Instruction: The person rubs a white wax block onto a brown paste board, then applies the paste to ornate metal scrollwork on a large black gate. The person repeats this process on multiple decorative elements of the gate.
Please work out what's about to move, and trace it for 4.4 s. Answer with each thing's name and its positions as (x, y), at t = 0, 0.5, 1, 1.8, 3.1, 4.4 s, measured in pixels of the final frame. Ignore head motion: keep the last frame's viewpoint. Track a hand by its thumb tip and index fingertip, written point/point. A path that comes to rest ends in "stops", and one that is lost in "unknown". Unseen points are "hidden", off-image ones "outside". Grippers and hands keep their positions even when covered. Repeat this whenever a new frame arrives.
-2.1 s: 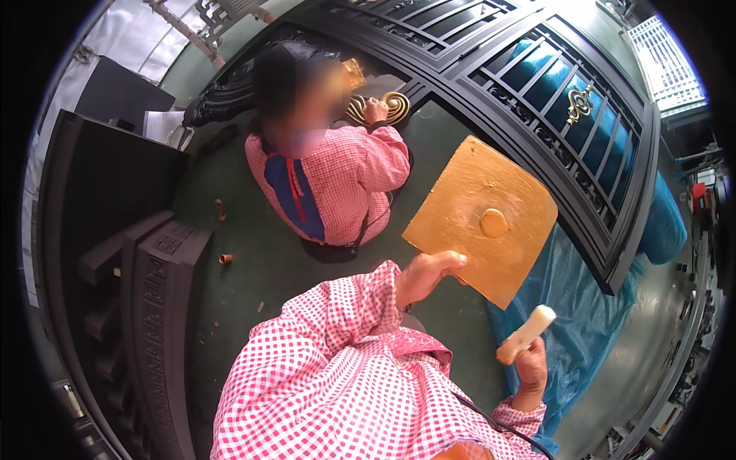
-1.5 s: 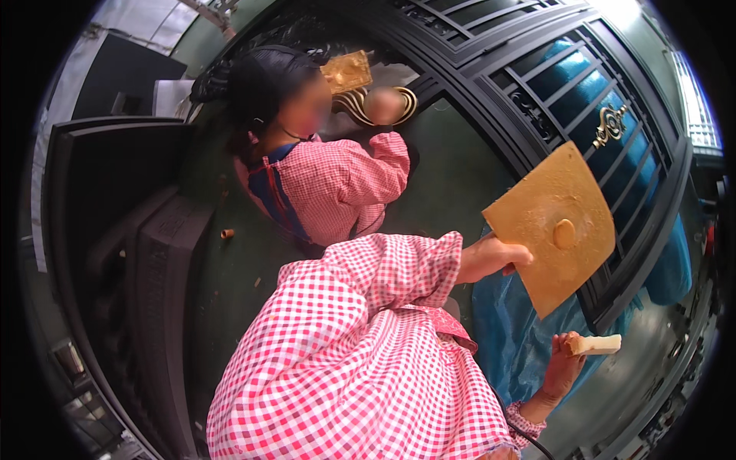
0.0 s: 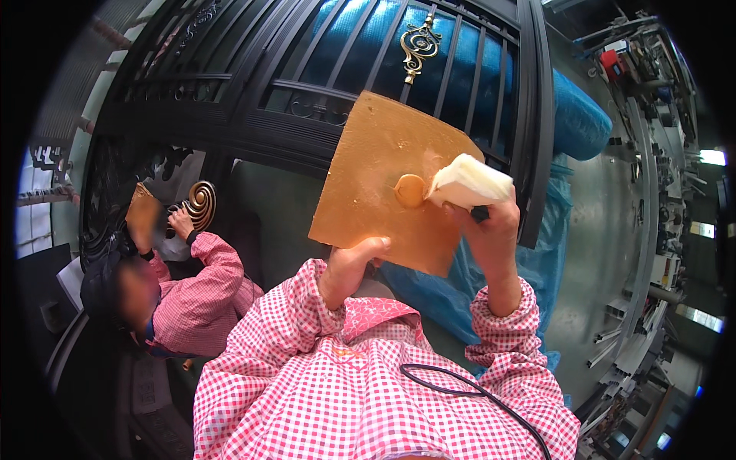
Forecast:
brown paste board: (396, 184) (377, 152) (356, 115) (382, 55) (368, 49) (367, 64)
white wax block: (469, 184) (440, 157) (391, 146) (457, 57) (458, 40) (432, 19)
left hand: (382, 236)/(389, 227) (359, 203)/(367, 190) (336, 163)/(345, 158) (368, 79)/(373, 77) (362, 61)/(362, 60) (364, 75)/(358, 73)
right hand: (447, 203)/(461, 186) (435, 174)/(443, 160) (408, 148)/(414, 131) (452, 64)/(459, 52) (449, 45)/(452, 42) (434, 23)/(436, 20)

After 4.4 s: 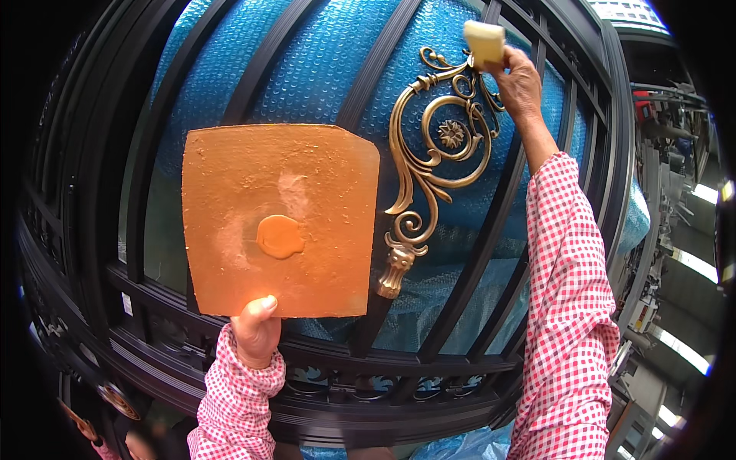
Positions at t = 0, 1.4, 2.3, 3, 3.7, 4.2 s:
brown paste board: (279, 221) (277, 232) (264, 235) stops
white wax block: (484, 44) (516, 91) (520, 118) (517, 118) (495, 100) (508, 96)
left hand: (266, 302)/(258, 254) (260, 318)/(254, 265) (245, 323)/(240, 274) (245, 328)/(241, 280) (249, 331)/(241, 281) (242, 329)/(241, 279)
right hand: (487, 58)/(492, 48) (502, 105)/(511, 96) (505, 130)/(514, 123) (496, 134)/(505, 125) (480, 122)/(492, 121) (477, 115)/(492, 108)

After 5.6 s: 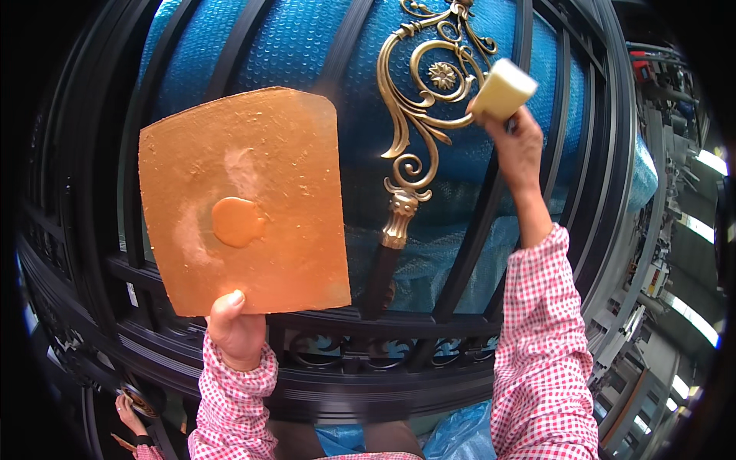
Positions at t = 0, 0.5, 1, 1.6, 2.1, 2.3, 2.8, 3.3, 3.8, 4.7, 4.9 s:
brown paste board: (246, 205) (247, 203) (249, 204) (248, 201) (249, 198) (249, 199) (248, 201) (249, 206) (249, 206) (244, 216) (242, 219)
white wax block: (503, 91) (485, 56) (503, 75) (456, 45) (460, 27) (448, 24) (428, 97) (449, 108) (479, 128) (449, 142) (454, 146)
right hand: (481, 109)/(490, 102) (474, 75)/(489, 69) (482, 96)/(498, 91) (450, 70)/(467, 64) (440, 53)/(457, 46) (436, 51)/(452, 42) (440, 115)/(449, 98) (461, 125)/(475, 113) (482, 140)/(493, 135) (451, 176)/(463, 161) (458, 177)/(469, 165)

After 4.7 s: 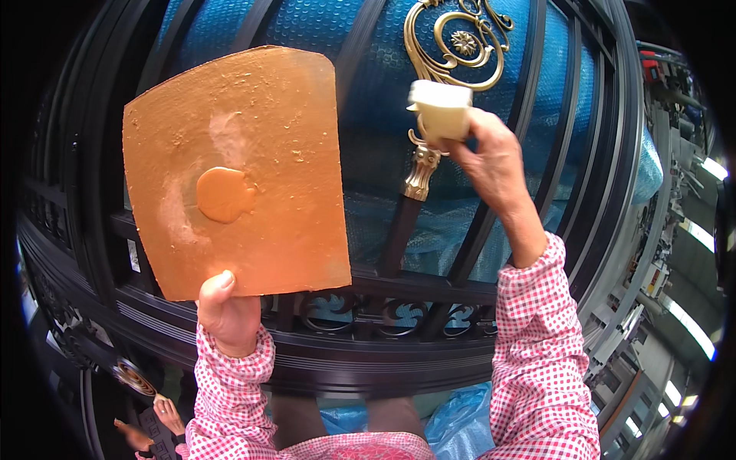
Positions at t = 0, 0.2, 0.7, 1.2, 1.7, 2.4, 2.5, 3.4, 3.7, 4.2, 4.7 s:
brown paste board: (236, 177) (234, 181) (215, 188) (207, 183) (229, 170) (246, 157) (262, 154) (291, 128) (290, 88) (305, 36) (307, 29)
white wax block: (440, 110) (446, 114) (369, 165) (390, 146) (418, 121) (420, 181) (445, 168) (344, 207) (509, 3) outside outside
left hand: (219, 285)/(212, 226) (217, 288)/(211, 232) (204, 296)/(197, 240) (196, 291)/(195, 238) (212, 281)/(210, 224) (228, 269)/(230, 213) (240, 261)/(237, 207) (278, 216)/(286, 198) (274, 164)/(280, 140) (296, 94)/(300, 80) (296, 83)/(297, 65)
right hand: (443, 144)/(455, 129) (450, 145)/(461, 133) (408, 180)/(410, 167) (423, 168)/(426, 154) (445, 143)/(448, 136) (450, 180)/(455, 170) (463, 175)/(467, 164) (385, 169)/(386, 147) (486, 18)/(489, 12) (438, 1)/outside outside

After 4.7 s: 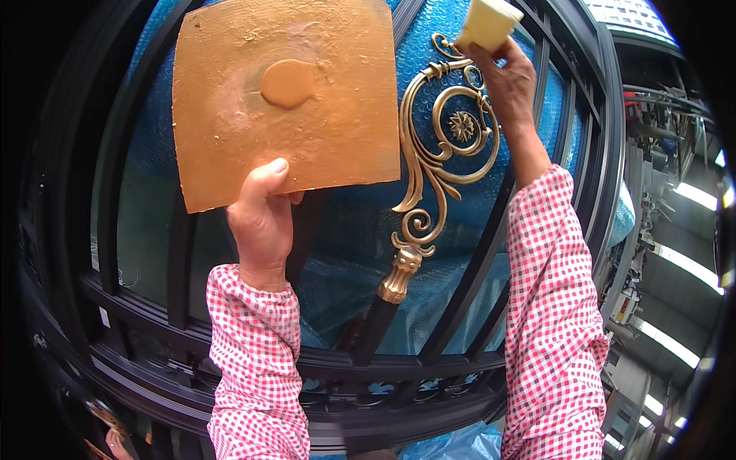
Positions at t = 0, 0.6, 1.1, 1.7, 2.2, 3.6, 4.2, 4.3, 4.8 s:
brown paste board: (285, 94) (293, 101) (293, 108) (294, 114) (295, 116) (299, 115) (295, 114) stops
white wax block: (488, 23) (537, 27) (512, 3) outside (511, 13) (526, 29) (502, 51) (517, 70) (516, 94)
left hand: (268, 169)/(271, 140) (278, 171)/(284, 163) (286, 180)/(288, 178) (285, 185)/(290, 177) (286, 183)/(291, 178) (273, 177)/(281, 173) (267, 172)/(279, 168) (267, 172)/(279, 165) (260, 171)/(272, 155)
right hand: (460, 45)/(471, 38) (513, 40)/(521, 37) (504, 25)/(510, 16) (495, 22)/(500, 13) (498, 33)/(505, 26) (499, 47)/(510, 43) (492, 76)/(498, 64) (499, 87)/(504, 76) (503, 116)/(509, 106)

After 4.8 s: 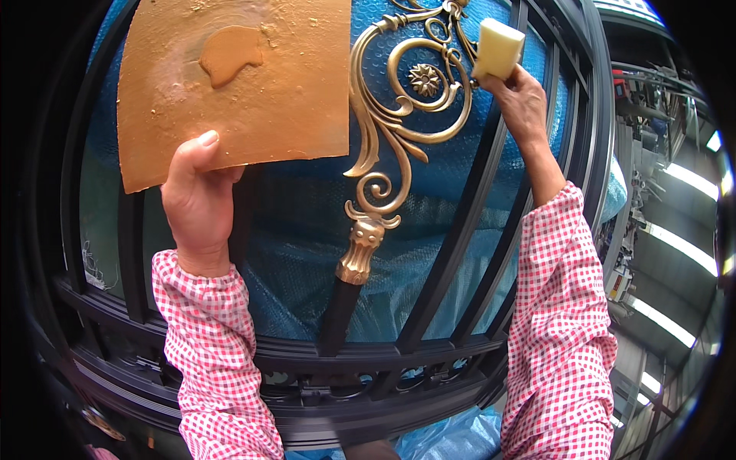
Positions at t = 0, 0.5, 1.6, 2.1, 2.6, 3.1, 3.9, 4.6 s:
brown paste board: (235, 71) (211, 77) (74, 290) hidden hidden hidden hidden outside
white wax block: (497, 51) (483, 69) (466, 222) (351, 407) outside outside outside outside
left hand: (198, 140)/(213, 123) (181, 147)/(196, 128) (132, 400)/(125, 369) unknown
right hand: (483, 73)/(490, 65) (469, 91)/(480, 78) (435, 245)/(441, 218) (324, 429)/(328, 400) outside outside outside outside

